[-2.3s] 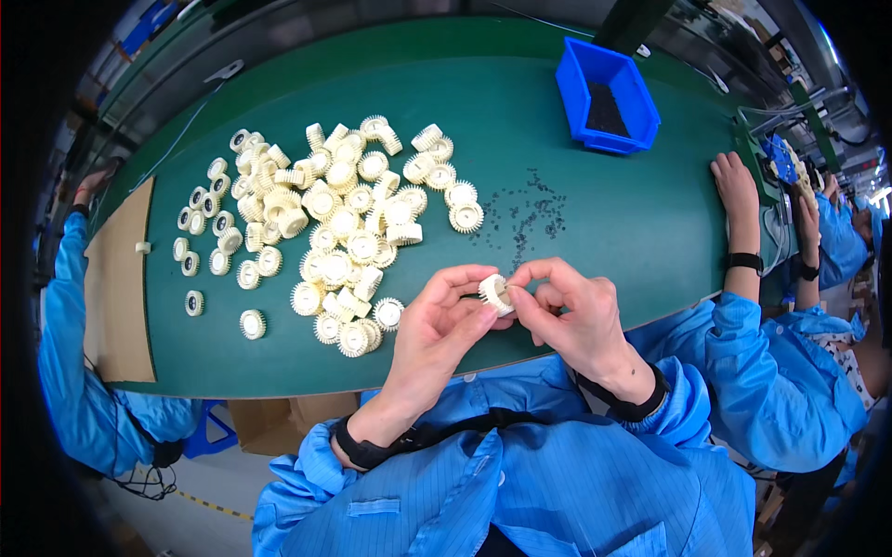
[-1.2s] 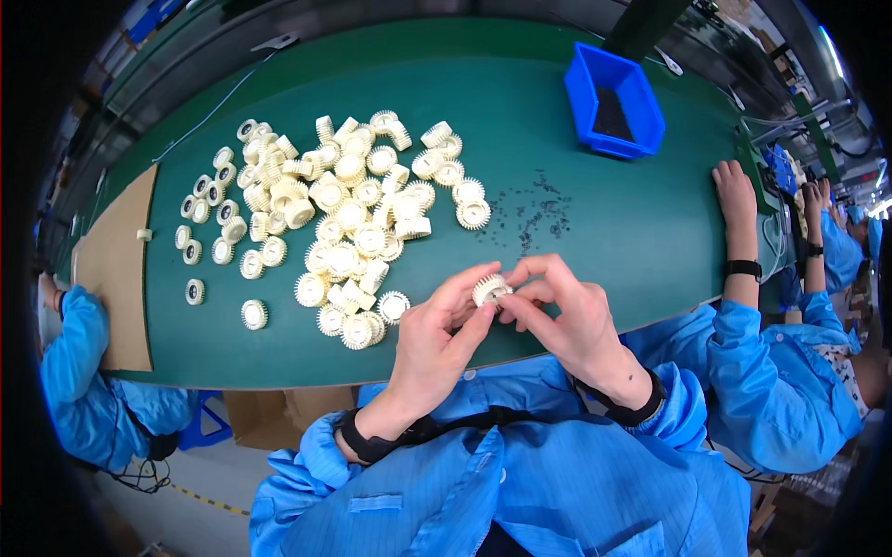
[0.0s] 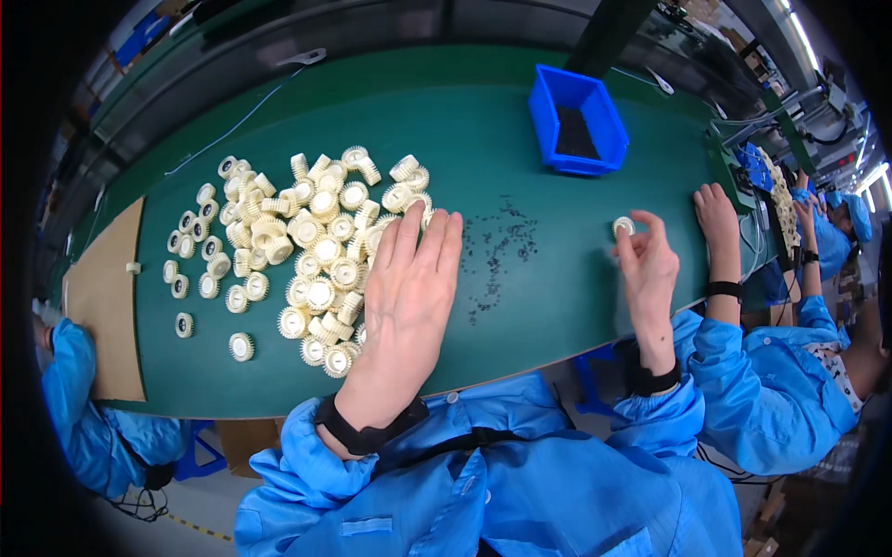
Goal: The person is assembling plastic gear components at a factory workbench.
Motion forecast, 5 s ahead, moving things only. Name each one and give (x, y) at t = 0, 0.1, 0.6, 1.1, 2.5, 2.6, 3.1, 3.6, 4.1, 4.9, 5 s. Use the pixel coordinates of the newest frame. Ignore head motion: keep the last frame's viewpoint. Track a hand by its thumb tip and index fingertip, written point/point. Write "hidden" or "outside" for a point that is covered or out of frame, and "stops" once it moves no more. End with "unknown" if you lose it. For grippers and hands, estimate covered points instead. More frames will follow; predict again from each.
cream plastic gear: hidden hidden (452, 300) (462, 330) (468, 335) (469, 337) (463, 321) (465, 325) (465, 325) (624, 226) (624, 226)
left hand: (437, 268)/(454, 217) (432, 268)/(451, 222) (447, 320)/(450, 275) (461, 350)/(456, 303) (475, 353)/(461, 302) (477, 355)/(463, 304) (467, 343)/(461, 302) (464, 335)/(462, 312) (465, 332)/(463, 319) (413, 257)/(426, 221) (413, 253)/(423, 222)
right hand: (620, 231)/(628, 221) (582, 251)/(586, 241) (514, 279)/(521, 273) (524, 282)/(527, 278) (483, 331)/(484, 330) (482, 334)/(484, 332) (480, 331)/(481, 324) (478, 336)/(485, 310) (476, 333)/(481, 310) (621, 238)/(629, 220) (570, 268)/(575, 252)

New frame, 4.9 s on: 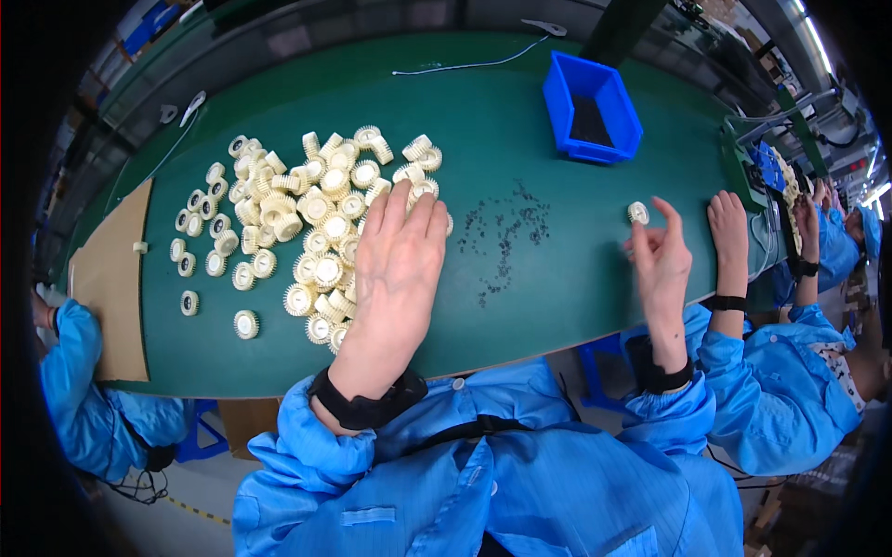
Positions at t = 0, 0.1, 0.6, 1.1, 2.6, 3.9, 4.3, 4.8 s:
cream plastic gear: (445, 223) (442, 226) (472, 312) (465, 307) (469, 306) (494, 313) (633, 222) (624, 226)
cream plastic gear: (376, 314) (376, 314) (376, 314) (376, 314) (376, 314) (376, 314) (412, 315) (457, 315)
left hand: (422, 239)/(436, 202) (422, 235)/(432, 203) (466, 335)/(466, 288) (464, 320)/(464, 291) (475, 332)/(477, 283) (480, 334)/(479, 295) (380, 336)/(387, 291) (463, 336)/(455, 297)
right hand: (632, 227)/(641, 210) (580, 255)/(586, 238) (520, 291)/(524, 281) (529, 290)/(525, 281) (486, 316)/(492, 305) (507, 311)/(513, 289) (615, 237)/(626, 220) (522, 297)/(522, 293)

